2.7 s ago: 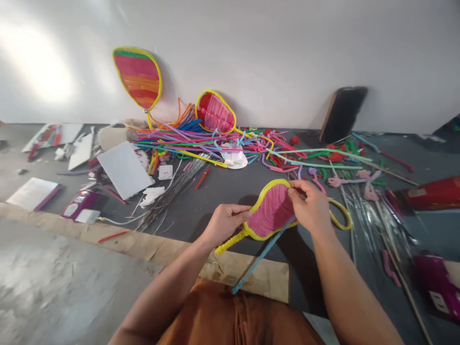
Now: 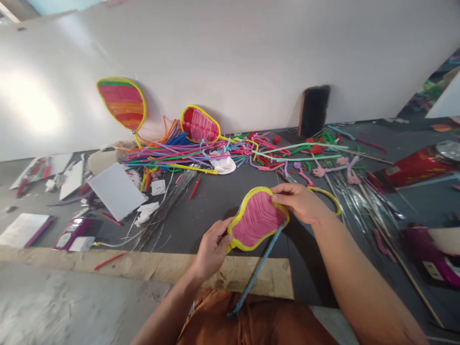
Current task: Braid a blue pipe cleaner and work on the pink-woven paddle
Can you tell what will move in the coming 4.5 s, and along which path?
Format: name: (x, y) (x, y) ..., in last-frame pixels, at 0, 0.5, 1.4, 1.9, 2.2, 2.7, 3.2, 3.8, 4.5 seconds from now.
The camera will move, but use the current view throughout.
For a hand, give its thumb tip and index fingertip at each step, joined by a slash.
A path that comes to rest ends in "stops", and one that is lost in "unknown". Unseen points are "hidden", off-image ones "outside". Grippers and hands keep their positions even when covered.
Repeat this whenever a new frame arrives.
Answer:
left hand: (231, 233)/(236, 218) (226, 234)/(231, 217) (234, 230)/(242, 234) (235, 239)/(239, 237) (240, 245)/(244, 243) (235, 234)/(238, 236) (233, 227)/(241, 231) (234, 228)/(231, 222) (232, 210)/(229, 213)
right hand: (270, 198)/(268, 195) (261, 194)/(253, 190) (270, 192)/(261, 193) (260, 197)/(249, 199) (260, 197)/(250, 198) (264, 193)/(254, 194) (267, 192)/(258, 193) (261, 191)/(257, 188) (257, 195)/(251, 189)

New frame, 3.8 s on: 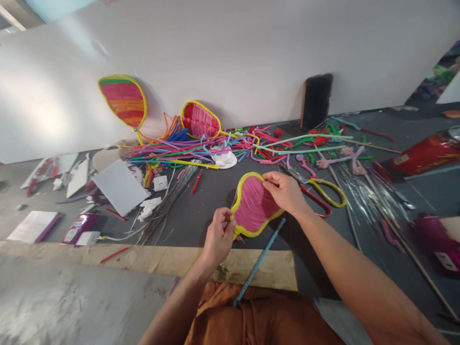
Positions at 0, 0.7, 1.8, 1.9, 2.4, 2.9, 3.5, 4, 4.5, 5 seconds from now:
pink woven paddle with yellow rim and handle: (254, 205) (251, 214) stops
thin silver wire: hidden (235, 178) (199, 184) (199, 184) (195, 177) (226, 172) (254, 172) (252, 179) (253, 182) (237, 191)
left hand: (235, 220)/(232, 215) (233, 203)/(230, 206) (198, 201)/(198, 197) (197, 201)/(198, 198) (196, 199)/(194, 190) (223, 189)/(228, 191) (252, 184)/(257, 187) (235, 191)/(242, 199) (243, 209)/(248, 209) (215, 213)/(222, 207)
right hand: (262, 183)/(258, 180) (258, 187)/(252, 182) (210, 182)/(208, 179) (208, 181)/(208, 179) (209, 171)/(209, 175) (244, 169)/(240, 169) (266, 169)/(259, 168) (272, 165)/(265, 164) (274, 168)/(268, 166) (256, 183)/(257, 186)

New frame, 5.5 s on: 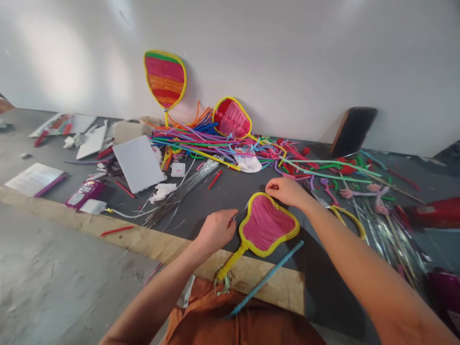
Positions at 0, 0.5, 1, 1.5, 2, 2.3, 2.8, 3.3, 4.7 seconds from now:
thin silver wire: (251, 199) (252, 185) (250, 175) (243, 176) (248, 195) (246, 199) (249, 200) hidden (283, 189)
left hand: (232, 219)/(240, 213) (232, 199)/(235, 201) (229, 197)/(232, 199) (226, 203)/(229, 204) (231, 223)/(230, 212) (232, 228)/(234, 211) (233, 224)/(238, 212) (233, 217)/(235, 213) (277, 184)/(274, 191)
right hand: (268, 191)/(267, 193) (273, 180)/(273, 182) (278, 169)/(274, 170) (276, 166)/(273, 167) (272, 195)/(271, 199) (273, 196)/(270, 196) (276, 196)/(275, 198) (277, 197)/(276, 201) (288, 195)/(283, 196)

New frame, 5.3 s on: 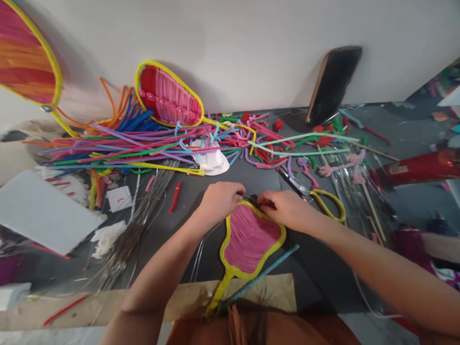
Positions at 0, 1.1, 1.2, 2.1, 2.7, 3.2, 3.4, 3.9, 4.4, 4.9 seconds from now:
pink woven paddle with yellow rim and handle: (250, 241) (250, 241) (250, 241) (245, 258) (246, 273) (247, 273) (247, 273) (247, 274) (245, 277) (243, 280)
thin silver wire: (249, 196) (247, 196) (248, 197) (246, 213) hidden hidden hidden hidden hidden hidden
left hand: (238, 195)/(245, 195) (229, 195)/(236, 196) (231, 196)/(237, 197) (232, 208)/(238, 212) (242, 229)/(247, 234) (243, 231)/(249, 236) (243, 230)/(249, 237) (244, 232)/(251, 238) (242, 235)/(249, 242) (243, 237)/(251, 241)
right hand: (264, 206)/(257, 204) (266, 212)/(259, 207) (266, 212)/(259, 210) (264, 226)/(258, 232) (265, 252)/(265, 254) (268, 247)/(263, 252) (266, 243)/(259, 246) (263, 252)/(263, 257) (259, 259)/(257, 260) (257, 251)/(261, 265)

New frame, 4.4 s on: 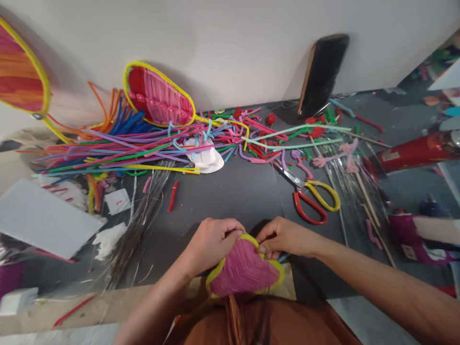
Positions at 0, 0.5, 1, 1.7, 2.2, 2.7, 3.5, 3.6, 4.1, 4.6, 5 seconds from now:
pink woven paddle with yellow rim and handle: (243, 269) (241, 272) (246, 265) (250, 259) (245, 250) (240, 257) (242, 256) (243, 254) (235, 249) (237, 232) (241, 228)
left hand: (238, 230)/(246, 236) (239, 231)/(248, 234) (225, 242)/(241, 228) (229, 239)/(246, 226) (222, 233)/(231, 226) (203, 232)/(229, 218) (210, 231)/(233, 212) (217, 228)/(232, 210) (224, 215)/(231, 210) (225, 218)/(227, 205) (227, 225)/(226, 208)
right hand: (256, 251)/(255, 252) (254, 244)/(259, 257) (262, 238)/(263, 250) (267, 229)/(263, 235) (266, 227)/(250, 227) (259, 228)/(242, 231) (257, 223)/(241, 219) (258, 220)/(244, 217) (261, 213)/(246, 212) (266, 192)/(258, 186) (270, 186)/(263, 179)

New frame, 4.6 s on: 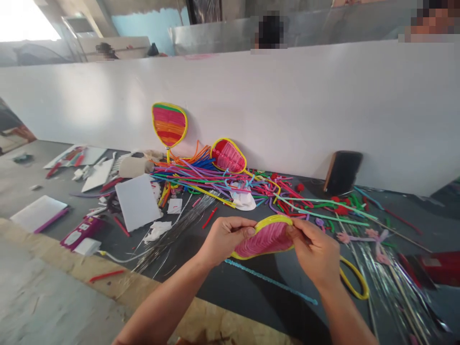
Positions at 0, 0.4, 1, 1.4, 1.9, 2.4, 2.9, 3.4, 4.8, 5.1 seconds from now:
pink woven paddle with yellow rim and handle: (266, 239) (269, 239) (269, 241) (270, 240) (271, 240) (274, 245) (277, 250) (276, 253) (281, 250) (282, 252)
left hand: (258, 230)/(259, 227) (259, 234)/(258, 228) (258, 234)/(257, 228) (254, 236)/(259, 238) (247, 237)/(248, 244) (258, 247)/(258, 243) (260, 252)/(261, 248) (267, 257)/(273, 252) (261, 270)/(274, 248) (265, 272)/(275, 252)

